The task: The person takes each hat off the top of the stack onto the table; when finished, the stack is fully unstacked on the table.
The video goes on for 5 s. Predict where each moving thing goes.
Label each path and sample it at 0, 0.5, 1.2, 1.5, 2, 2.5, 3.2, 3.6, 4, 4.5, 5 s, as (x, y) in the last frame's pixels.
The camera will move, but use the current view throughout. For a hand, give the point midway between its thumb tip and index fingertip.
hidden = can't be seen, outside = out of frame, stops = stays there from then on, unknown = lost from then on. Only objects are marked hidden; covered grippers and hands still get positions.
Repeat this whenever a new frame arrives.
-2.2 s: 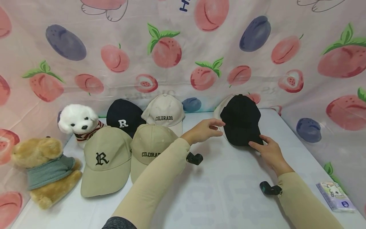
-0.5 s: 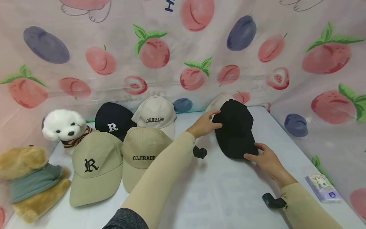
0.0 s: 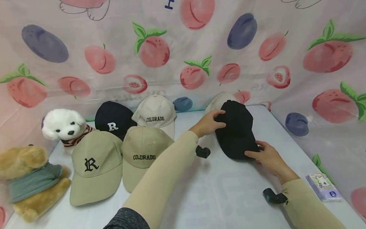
plain black baseball cap: (236, 129) (236, 132) (225, 133) (218, 134) (208, 137) (205, 140) (201, 146) (200, 148) (200, 150) (198, 153) (196, 154)
left hand: (226, 118) (225, 118) (218, 116) (212, 116) (204, 118) (200, 119) (196, 124) (195, 125) (195, 126) (193, 129) (191, 130)
right hand: (252, 147) (253, 146) (242, 147) (235, 149) (227, 149) (224, 151) (221, 155) (221, 156) (219, 158) (217, 160) (215, 163)

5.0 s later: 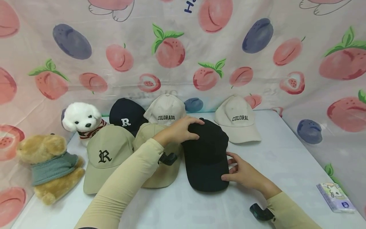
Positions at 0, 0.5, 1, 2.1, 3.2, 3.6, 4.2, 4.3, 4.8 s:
left hand: (203, 130) (201, 129) (199, 128) (198, 128) (197, 127) (192, 130) (188, 146) (187, 148) (189, 161)
right hand: (224, 164) (221, 165) (218, 164) (219, 162) (228, 157) (242, 145) (252, 136) (253, 136) (255, 134)

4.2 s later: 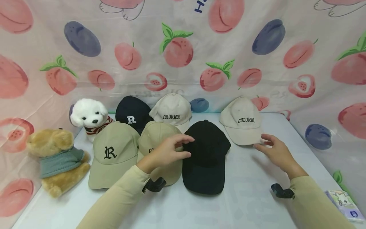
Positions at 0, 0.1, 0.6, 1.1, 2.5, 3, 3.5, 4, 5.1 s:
cream COLORADO baseball cap: (242, 121) (242, 121) (242, 121) (241, 121) (225, 118) (217, 115) (217, 115) (212, 115) (210, 114)
left hand: (193, 147) (192, 149) (194, 161) (195, 169) (195, 171) stops
right hand: (258, 139) (259, 139) (261, 137) (263, 135) (238, 132) (228, 131) (228, 131) (225, 131) (224, 126)

